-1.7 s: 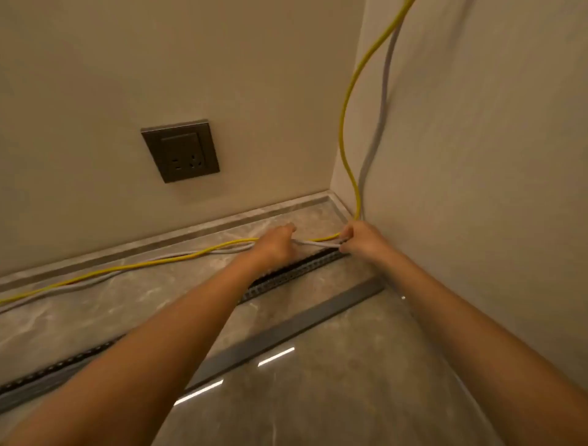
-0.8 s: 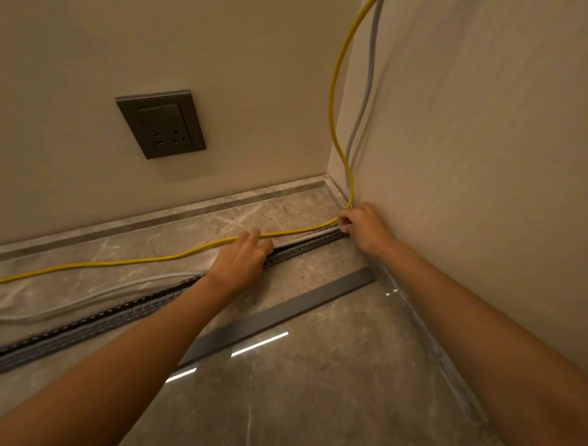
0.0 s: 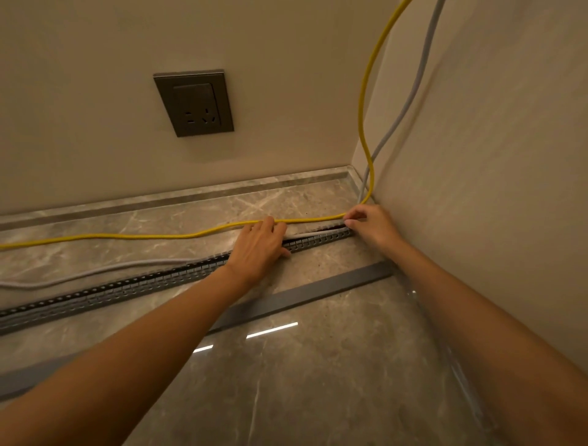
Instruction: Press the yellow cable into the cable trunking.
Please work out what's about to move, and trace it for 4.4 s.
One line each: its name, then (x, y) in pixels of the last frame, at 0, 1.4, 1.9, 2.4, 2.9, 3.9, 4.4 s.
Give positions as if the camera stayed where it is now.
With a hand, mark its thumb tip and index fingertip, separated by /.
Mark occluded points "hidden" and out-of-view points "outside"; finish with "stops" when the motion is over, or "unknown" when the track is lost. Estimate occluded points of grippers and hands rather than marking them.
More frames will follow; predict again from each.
yellow cable: (299, 221) (310, 219) (315, 224) (311, 227) (307, 230) stops
gray cable: (311, 235) (312, 238) (178, 259) (147, 261) stops
left hand: (289, 246)/(278, 228) (294, 240)/(289, 214) (297, 228)/(283, 217) (264, 267)/(273, 253) (261, 266)/(268, 251) (271, 232)/(272, 229) (264, 261)/(272, 254)
right hand: (346, 221)/(343, 220) (356, 207)/(354, 201) (349, 215)/(351, 216) (351, 212)/(348, 223) (346, 214)/(347, 225) stops

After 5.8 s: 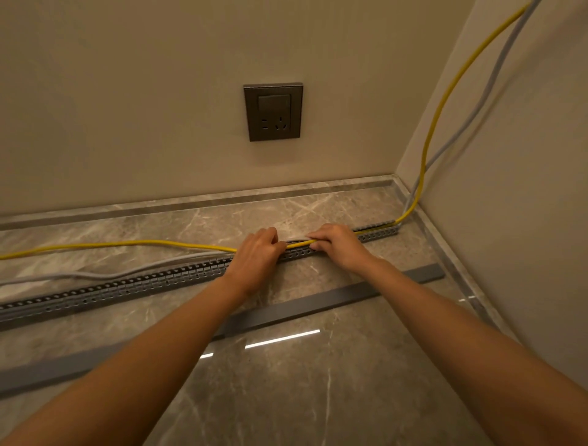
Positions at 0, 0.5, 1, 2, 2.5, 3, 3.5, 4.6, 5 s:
yellow cable: (298, 245) (297, 242) (293, 239) (306, 244) (305, 247) (304, 246) (236, 252) (221, 259) (222, 257)
gray cable: (179, 258) (190, 257) (194, 255) (198, 257) (197, 257) (193, 257) (114, 274) (139, 276) (154, 272)
left hand: (275, 269)/(274, 262) (283, 243)/(277, 231) (276, 243)/(271, 239) (288, 240)/(289, 240) (288, 246)/(288, 240) (278, 249)/(286, 239) (223, 245)/(213, 254) (206, 259)/(202, 256) (200, 254)/(201, 250)
right hand: (312, 244)/(307, 236) (314, 245)/(309, 234) (311, 245)/(310, 236) (313, 246)/(311, 241) (317, 242)/(314, 244) (321, 246)/(308, 237) (246, 254)/(241, 246) (234, 264)/(234, 258) (241, 258)/(236, 255)

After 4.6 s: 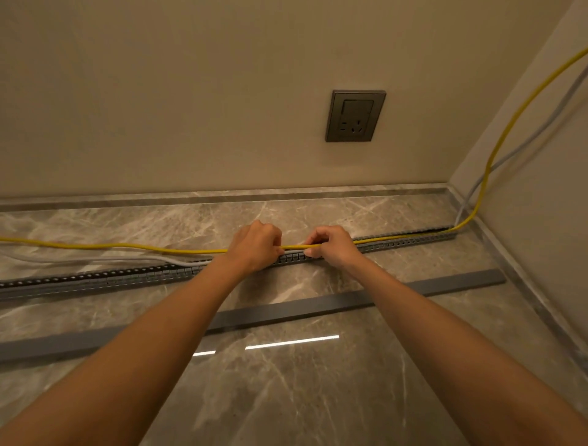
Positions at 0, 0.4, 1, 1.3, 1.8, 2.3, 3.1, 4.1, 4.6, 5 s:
yellow cable: (294, 247) (295, 246) (230, 251) (263, 254) (215, 253) (228, 233) (183, 232) (151, 235) (157, 234) (162, 237)
gray cable: (188, 264) (204, 262) (180, 262) (173, 260) (97, 259) (302, 230) (171, 231) (51, 240) (53, 242) (31, 239)
slotted gray cable trunking: (179, 273) (179, 273) (179, 273) (179, 273) (196, 269) (214, 240) (190, 240) (149, 243) (155, 241) (161, 242)
left hand: (282, 246)/(276, 244) (276, 241)/(275, 238) (280, 256)/(281, 247) (263, 258)/(257, 240) (205, 260)/(200, 255) (208, 228)/(212, 229) (153, 211)/(161, 215) (137, 234)/(133, 231) (134, 227)/(138, 228) (133, 239)/(155, 231)
right hand: (304, 253)/(304, 248) (312, 248)/(307, 245) (313, 250)/(314, 252) (285, 256)/(278, 240) (232, 262)/(224, 247) (248, 236)/(247, 235) (202, 233)/(200, 221) (162, 238)/(166, 234) (182, 232)/(177, 234) (178, 235)/(177, 230)

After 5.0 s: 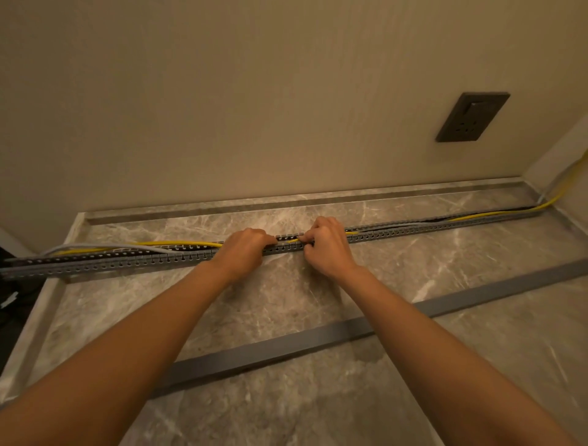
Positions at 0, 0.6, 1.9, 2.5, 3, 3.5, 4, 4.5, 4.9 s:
yellow cable: (289, 242) (210, 242) (170, 241) (172, 240) (168, 241) (166, 240) (170, 241) (128, 238) (145, 239)
gray cable: (170, 251) (389, 225) (196, 236) (231, 246) (139, 240) (133, 239) (143, 243) (171, 236) (107, 242)
slotted gray cable trunking: (289, 247) (293, 244) (282, 242) (235, 242) (221, 243) (222, 242) (224, 244) (238, 244) (250, 242)
left hand: (263, 245)/(278, 236) (200, 244)/(188, 240) (147, 216)/(154, 211) (56, 231)/(55, 248) (43, 216)/(32, 244) (29, 213)/(24, 233) (49, 246)/(31, 243) (82, 238)/(79, 237) (124, 238)/(123, 239)
right hand: (309, 240)/(301, 234) (215, 250)/(213, 233) (195, 240)/(185, 228) (78, 256)/(95, 248) (75, 253)/(83, 246) (80, 254)/(87, 242) (95, 251)/(97, 250) (149, 248)/(142, 238) (163, 243)/(163, 236)

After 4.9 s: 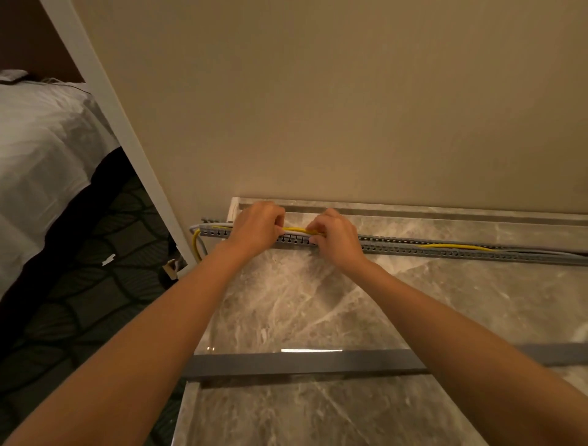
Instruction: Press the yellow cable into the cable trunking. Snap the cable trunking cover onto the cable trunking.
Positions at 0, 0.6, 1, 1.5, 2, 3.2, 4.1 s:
yellow cable: (296, 230) (296, 235) (360, 238) (328, 238) (405, 245) outside outside
gray cable: (221, 224) (220, 225) (219, 224) (492, 249) (492, 249) (492, 249) (499, 256)
slotted gray cable trunking: (409, 249) (414, 251) (414, 251) (432, 258) (472, 263) outside outside
left hand: (280, 226)/(278, 227) (282, 228)/(286, 228) (293, 229)/(291, 228) (284, 226)/(291, 218) (365, 242)/(367, 234) outside outside
right hand: (312, 236)/(310, 229) (311, 238)/(306, 235) (312, 242)/(305, 230) (351, 245)/(341, 233) (439, 258)/(437, 244) outside outside

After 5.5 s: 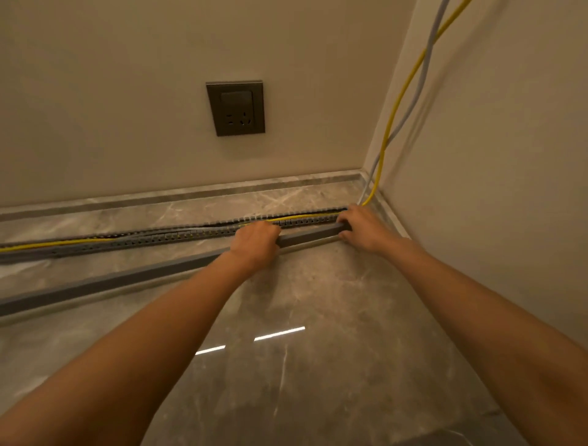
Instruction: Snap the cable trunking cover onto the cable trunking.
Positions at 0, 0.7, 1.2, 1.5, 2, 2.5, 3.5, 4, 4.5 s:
slotted gray cable trunking: (147, 239) (147, 239) (147, 239) (147, 239) (147, 239) (147, 239) (147, 239) (147, 239) (216, 239)
flat gray trunking cover: (152, 272) (169, 247) (178, 237) (184, 239) (182, 249) (191, 244) stops
left hand: (275, 240)/(272, 236) (299, 225)/(301, 206) (299, 216)/(302, 207) (301, 213)/(304, 207) (309, 223)/(315, 213) (314, 227)/(321, 215) (312, 227)/(307, 225) (312, 225)/(311, 215) (319, 227)/(316, 213)
right hand: (339, 233)/(340, 222) (333, 223)/(336, 216) (333, 217)/(337, 210) (335, 222)/(340, 213) (342, 235)/(340, 223) (344, 235)/(338, 222) (342, 232)/(344, 225) (341, 233)/(346, 222) (348, 238)/(346, 227)

